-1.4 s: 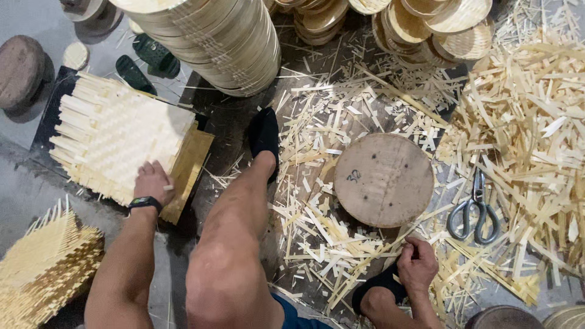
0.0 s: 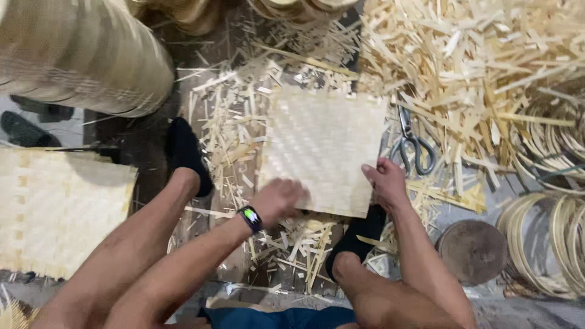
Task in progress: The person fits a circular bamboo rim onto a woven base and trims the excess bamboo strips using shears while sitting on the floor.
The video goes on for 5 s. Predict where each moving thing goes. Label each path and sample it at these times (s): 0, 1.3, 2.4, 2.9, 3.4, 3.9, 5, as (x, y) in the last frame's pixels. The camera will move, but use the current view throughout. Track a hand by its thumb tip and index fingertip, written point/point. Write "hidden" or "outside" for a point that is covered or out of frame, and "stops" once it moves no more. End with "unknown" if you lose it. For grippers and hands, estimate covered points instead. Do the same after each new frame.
woven bamboo mat: (324, 151) (322, 125) (322, 122) (322, 145) stops
circular bamboo rim: hidden hidden outside (388, 132) (361, 138) (369, 141) (367, 184)
left hand: (293, 198)/(299, 186) (322, 191)/(338, 157) (316, 185)/(335, 151) (314, 91)/(327, 97) (291, 103)/(296, 121) (355, 165)/(346, 148) (331, 131)/(331, 154)
right hand: (367, 166)/(367, 163) (371, 154)/(377, 151) (572, 233)/(575, 227) (490, 139)/(458, 148) (448, 139)/(429, 159) (462, 144)/(434, 144) (377, 126)/(397, 147)

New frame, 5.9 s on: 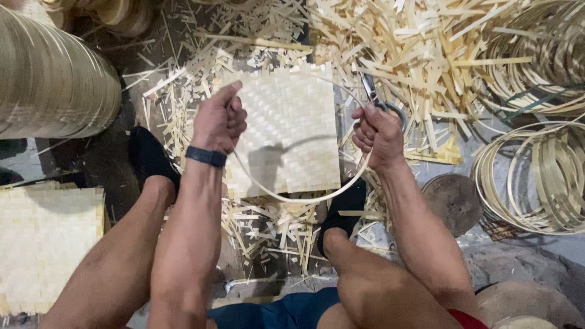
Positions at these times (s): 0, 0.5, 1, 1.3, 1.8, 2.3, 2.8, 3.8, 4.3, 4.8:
woven bamboo mat: (282, 133) (282, 133) (282, 133) (282, 133) (282, 133) (282, 133) (282, 133) (278, 120) (277, 138) (277, 137)
circular bamboo rim: (300, 137) (285, 115) (284, 108) (283, 131) (278, 131) (277, 133) (278, 137) (274, 124) (273, 133) (274, 132)
left hand: (238, 81)/(233, 104) (207, 119)/(219, 134) (200, 119)/(204, 106) (230, 132)/(225, 125) (230, 136)/(224, 131) (229, 138)/(224, 136) (230, 143)/(226, 141) (262, 74)/(263, 72) (268, 82)/(262, 96) (245, 83)/(245, 100)
right hand: (374, 102)/(358, 114) (360, 110)/(355, 98) (363, 112)/(366, 90) (333, 118)/(336, 112) (327, 128)/(332, 123) (326, 131)/(331, 125) (326, 135)/(332, 131) (257, 165)/(255, 138) (284, 79)/(293, 95) (301, 86)/(305, 105)

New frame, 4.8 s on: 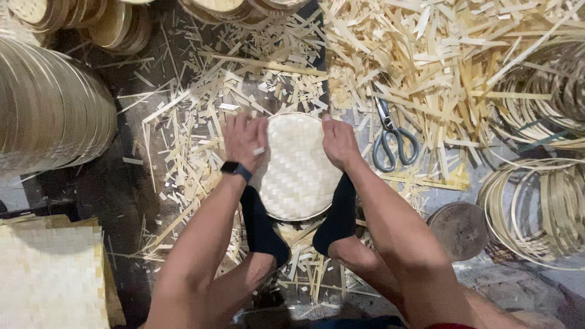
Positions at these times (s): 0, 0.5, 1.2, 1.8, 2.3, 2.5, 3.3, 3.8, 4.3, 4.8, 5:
woven bamboo mat: (295, 166) (293, 174) (297, 182) (310, 177) (304, 176) (305, 175) (298, 162) (303, 163) (311, 166) stops
circular bamboo rim: (295, 166) (293, 173) (296, 180) (312, 176) (302, 176) (303, 175) (296, 164) (298, 165) (310, 168) stops
round wooden mold with two cleats: hidden hidden hidden (312, 176) (303, 176) (304, 175) (296, 165) (299, 165) (310, 168) stops
metal shears: (389, 135) (389, 135) (389, 135) (389, 135) (389, 135) (390, 142) (394, 184) (380, 194) (368, 174) (366, 160) (351, 151)
left hand: (265, 115)/(262, 130) (229, 146)/(234, 151) (237, 168)/(238, 170) (243, 156)/(250, 147) (314, 203)/(325, 147) (313, 211)/(327, 153) (335, 161)/(288, 129) (312, 162)/(305, 137) (331, 157)/(298, 134) (336, 150)/(300, 133) (340, 155)/(290, 135)
right hand: (326, 113)/(327, 131) (366, 123)/(365, 125) (348, 186)/(354, 178) (376, 166)/(361, 163) (456, 139)/(442, 146) (397, 153)/(413, 143) (383, 196)/(395, 196) (372, 209)/(389, 199) (373, 191)/(384, 186) (379, 167)/(387, 164) (364, 162)/(384, 154)

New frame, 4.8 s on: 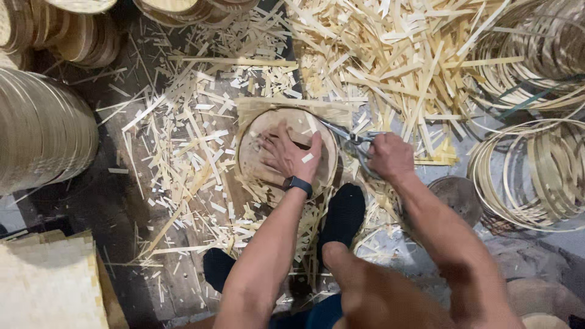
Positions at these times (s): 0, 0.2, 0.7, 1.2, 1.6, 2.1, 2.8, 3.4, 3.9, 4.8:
woven bamboo mat: (288, 149) (289, 152) (289, 153) (285, 156) (286, 158) (284, 163) (281, 159) (279, 162) (276, 167) hidden
circular bamboo rim: (287, 153) (289, 154) (290, 155) (285, 158) (286, 159) (284, 164) (281, 160) (279, 162) (276, 167) (279, 167)
round wooden mold with two cleats: (287, 153) (289, 154) (290, 156) (285, 158) (286, 159) (284, 164) (281, 160) (279, 162) (276, 167) (279, 167)
metal shears: (355, 141) (337, 134) (342, 127) (346, 132) (345, 130) (343, 130) (326, 119) (337, 123) (337, 130) (330, 128)
left hand: (319, 133)/(281, 120) (322, 138)/(270, 123) (326, 160)/(286, 128) (318, 178)/(295, 132) (311, 186)/(304, 141) (298, 199)/(314, 158) (307, 191)/(309, 176) (283, 204)/(296, 197) (307, 178)/(270, 152) (303, 192)/(294, 158)
right hand: (367, 147)/(376, 143) (351, 143)/(371, 133) (358, 136)/(371, 131) (360, 134)/(371, 127) (357, 134)/(369, 134) (354, 131)/(367, 126) (346, 129)/(357, 118) (351, 134)/(363, 121) (353, 138)/(362, 124) (349, 133)/(359, 123)

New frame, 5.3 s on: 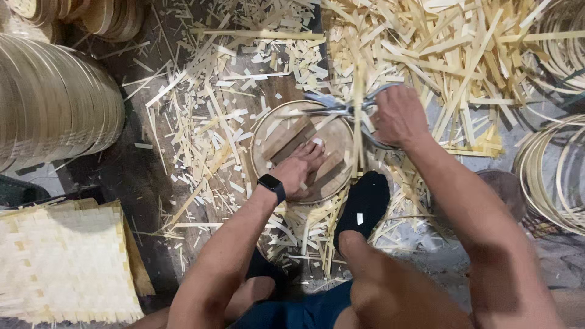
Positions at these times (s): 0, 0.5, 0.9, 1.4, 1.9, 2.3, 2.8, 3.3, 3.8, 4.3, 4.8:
woven bamboo mat: hidden hidden hidden hidden hidden hidden hidden (301, 127) (251, 124) (269, 139) (302, 137)
circular bamboo rim: (303, 152) (301, 146) (309, 146) (302, 149) (306, 152) (305, 146) (298, 138) (307, 130) (251, 124) (269, 139) (302, 137)
round wooden mold with two cleats: (303, 152) (301, 146) (309, 146) (304, 150) (306, 152) (305, 146) (298, 138) (316, 134) (376, 164) (331, 131) hidden
metal shears: (349, 109) (387, 101) (431, 100) stops
left hand: (306, 192)/(325, 152) (310, 181)/(324, 152) (306, 101)/(301, 97) (318, 99)/(310, 98) (259, 141)/(254, 140) (257, 147)/(259, 149) (273, 171)/(273, 171) (278, 156)/(275, 135) (188, 122)/(202, 137) (198, 117)/(203, 117) (310, 151)/(308, 122)
right hand: (378, 117)/(390, 110) (391, 112)/(403, 109) (390, 139)/(399, 131) (348, 138)/(354, 139) (350, 158)/(352, 158) (353, 161)/(351, 163) (340, 159)/(347, 157) (306, 155)/(307, 149) (409, 174)/(387, 149) (366, 156)/(344, 150) (363, 177)/(363, 172)

